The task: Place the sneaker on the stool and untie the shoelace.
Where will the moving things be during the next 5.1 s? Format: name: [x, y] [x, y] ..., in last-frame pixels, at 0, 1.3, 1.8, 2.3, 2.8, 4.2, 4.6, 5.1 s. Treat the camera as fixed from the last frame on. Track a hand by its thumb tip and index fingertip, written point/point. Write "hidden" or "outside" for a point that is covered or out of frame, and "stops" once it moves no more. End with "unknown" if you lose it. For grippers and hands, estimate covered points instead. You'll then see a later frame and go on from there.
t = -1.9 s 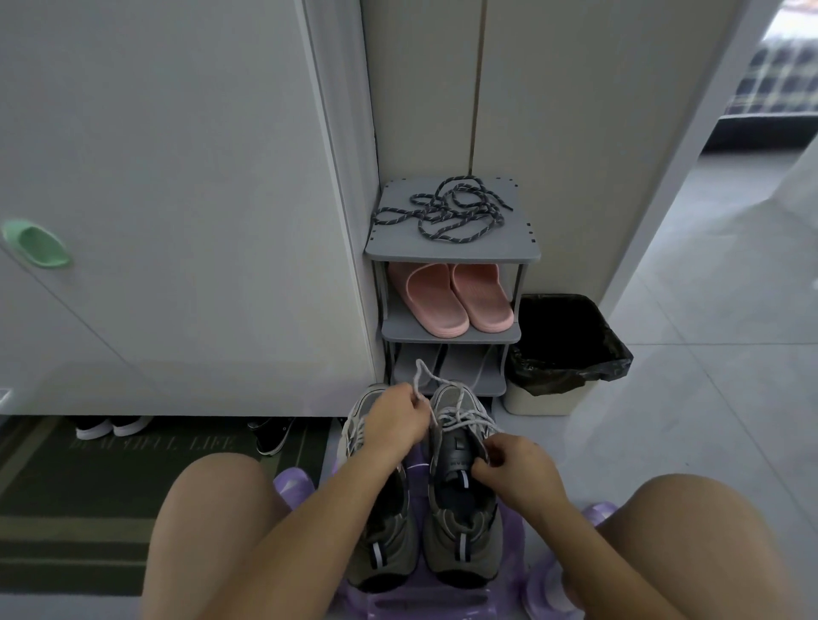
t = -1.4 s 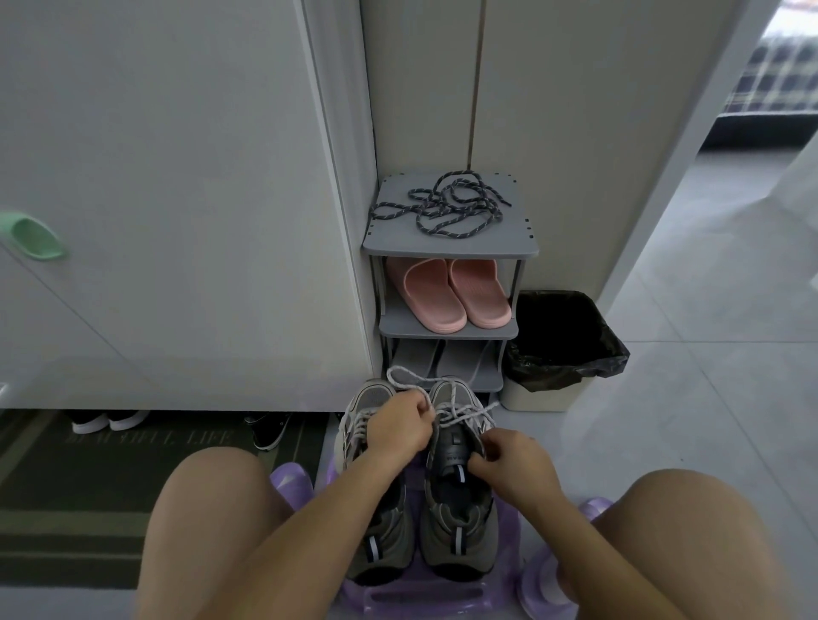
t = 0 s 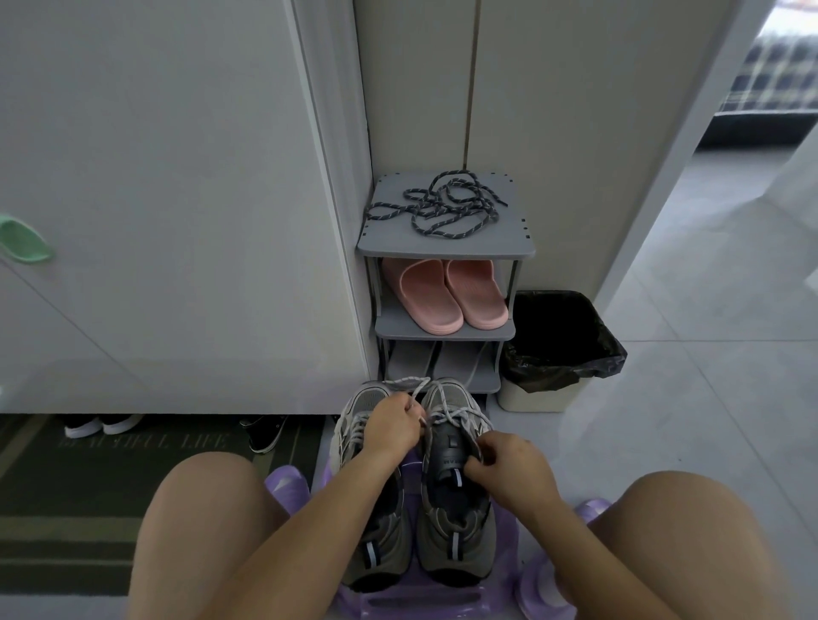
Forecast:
white shoelace: [441, 408] [451, 418] [450, 419] [451, 424] [453, 420] [468, 405] [466, 414] [470, 412]
left hand: [412, 407]/[421, 419] [437, 405]/[431, 417] [447, 425]/[441, 413] [455, 463]/[441, 412] [453, 458]/[440, 407] stops
right hand: [467, 457]/[483, 463] [468, 411]/[479, 433] [470, 406]/[476, 413] [469, 408]/[475, 420] [463, 415]/[476, 426] [470, 410]/[480, 425] [467, 414]/[477, 429] [480, 400]/[483, 416]

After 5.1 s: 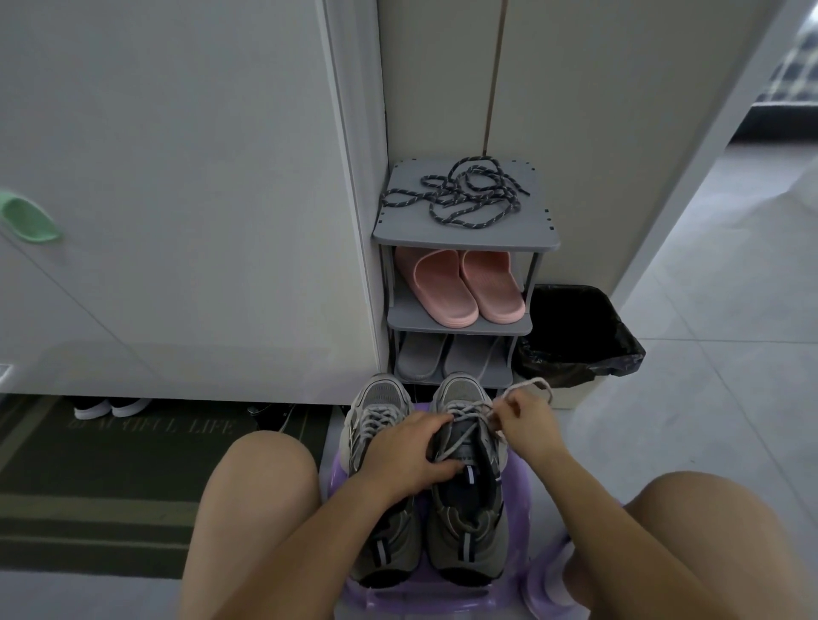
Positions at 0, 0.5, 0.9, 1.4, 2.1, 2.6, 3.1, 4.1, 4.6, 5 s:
white shoelace: [486, 409] [491, 411] [496, 410] [480, 411] [468, 412] [473, 411] [473, 409] [462, 397] [462, 384] [460, 392]
left hand: [464, 457]/[453, 403] [464, 457]/[453, 403] [463, 457]/[453, 404] [463, 459]/[453, 404] [448, 407]/[447, 407] [446, 397]/[442, 410] [455, 384]/[450, 390] [442, 357]/[443, 366] [437, 366]/[435, 376] [447, 398]/[438, 413]
right hand: [496, 397]/[499, 414] [515, 391]/[508, 408] [519, 389]/[515, 405] [496, 404]/[508, 425] [480, 431]/[493, 439] [483, 464]/[480, 438] [484, 467]/[486, 432] [482, 465]/[481, 437] [483, 466]/[477, 444] [480, 467]/[475, 442]

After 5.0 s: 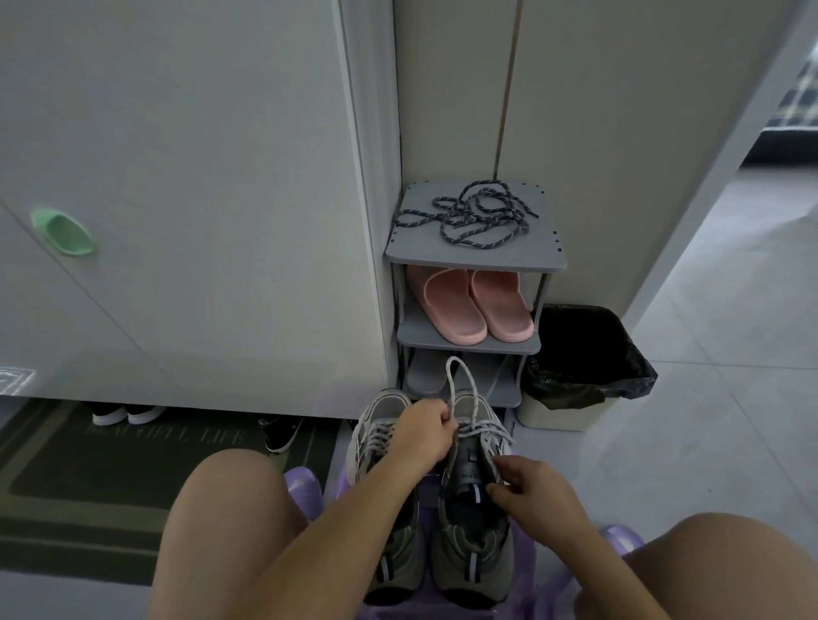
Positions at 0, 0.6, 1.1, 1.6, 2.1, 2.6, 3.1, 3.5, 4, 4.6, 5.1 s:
white shoelace: [467, 409] [461, 407] [456, 416] [456, 415] [456, 416] [460, 420] [478, 424] [471, 432] [470, 431] [471, 422] [482, 417]
left hand: [454, 415]/[445, 429] [449, 409]/[438, 422] [447, 413]/[439, 424] [449, 416]/[441, 427] [435, 414]/[435, 422] [432, 418]/[431, 421] [448, 419]/[450, 413] [460, 407]/[442, 444] [471, 429]/[455, 412] [480, 443]/[461, 420] [477, 443]/[458, 416]
right hand: [485, 486]/[481, 460] [485, 486]/[480, 463] [486, 485]/[482, 460] [486, 487]/[481, 461] [486, 484]/[481, 461] [487, 485]/[483, 459] [499, 432]/[497, 436] [492, 442]/[500, 449] [478, 420]/[488, 428] [484, 403]/[496, 412] [496, 401]/[505, 415]

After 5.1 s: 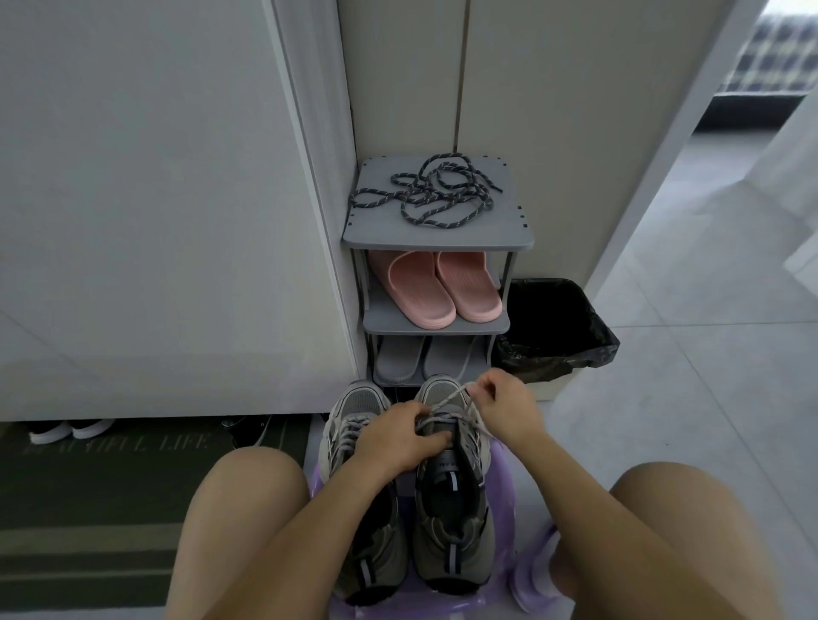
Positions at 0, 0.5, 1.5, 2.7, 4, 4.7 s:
white shoelace: [456, 403] [464, 396] [473, 386] [480, 399] [450, 401] [429, 357]
left hand: [452, 430]/[431, 404] [450, 431]/[431, 405] [450, 429]/[431, 404] [449, 430]/[430, 404] [431, 407]/[428, 405] [409, 301]/[412, 305]
right hand: [469, 385]/[479, 398] [485, 370]/[491, 387] [490, 379]/[495, 399] [523, 371]/[514, 383] [463, 408]/[491, 445] [451, 456]/[466, 453]

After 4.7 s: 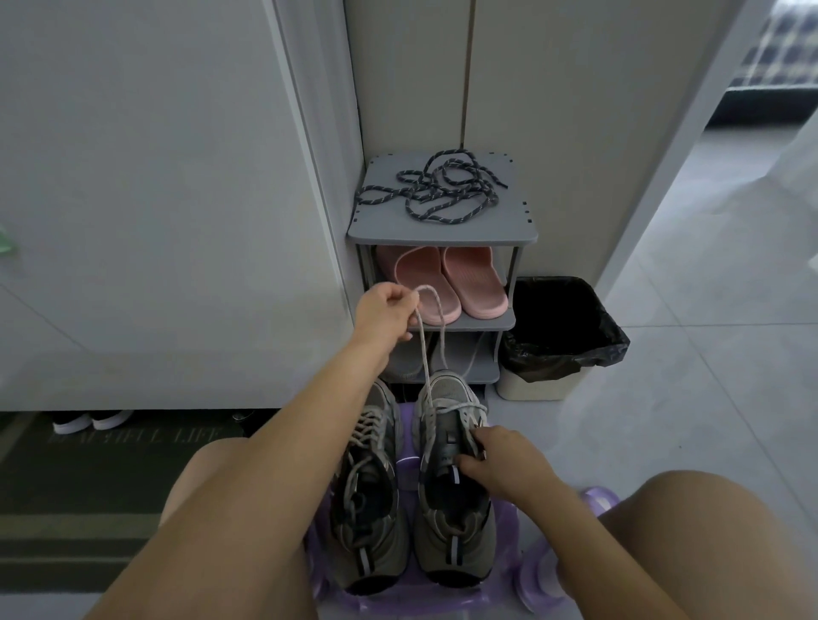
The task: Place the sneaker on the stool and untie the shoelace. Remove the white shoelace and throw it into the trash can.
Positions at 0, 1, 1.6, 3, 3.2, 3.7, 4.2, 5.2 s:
white shoelace: [432, 352] [443, 402] [419, 331] [410, 326] [414, 342] [424, 366] [419, 374] [407, 266]
left hand: [413, 296]/[415, 299] [424, 382]/[425, 383] [413, 305]/[415, 302] [413, 326]/[414, 336] [417, 336]/[415, 344] [438, 399]/[424, 407] [425, 396]/[419, 408] [399, 243]/[407, 244]
right hand: [453, 450]/[469, 448] [456, 448]/[470, 448] [424, 391]/[427, 390] [434, 393]/[433, 390] [428, 390]/[427, 391] [438, 393]/[448, 414] [434, 423]/[449, 425] [398, 353]/[406, 352]

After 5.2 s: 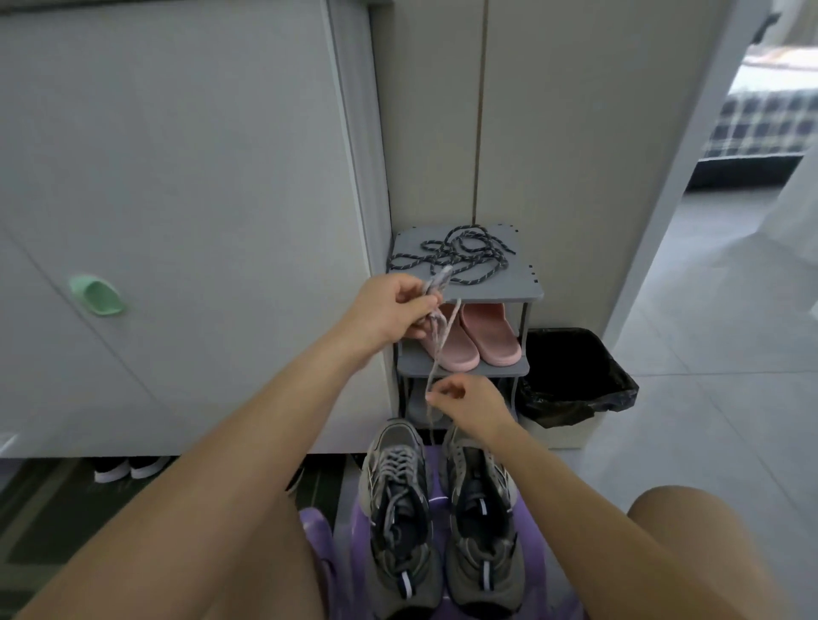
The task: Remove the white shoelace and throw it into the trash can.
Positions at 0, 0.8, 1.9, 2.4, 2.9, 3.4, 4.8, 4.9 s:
white shoelace: [437, 320] [464, 326] [599, 268] [542, 380] hidden hidden hidden hidden
left hand: [433, 302]/[440, 303] [434, 263]/[436, 271] [482, 341]/[481, 347] [406, 360]/[407, 366] [395, 486]/[386, 469] [392, 491]/[391, 473] [387, 493]/[387, 475] [385, 492]/[386, 474]
right hand: [429, 393]/[435, 393] [501, 344]/[499, 344] [614, 244]/[616, 247] [552, 298]/[546, 283] [412, 474]/[424, 485] [423, 458]/[429, 472] [416, 469]/[428, 481] [425, 466]/[434, 479]

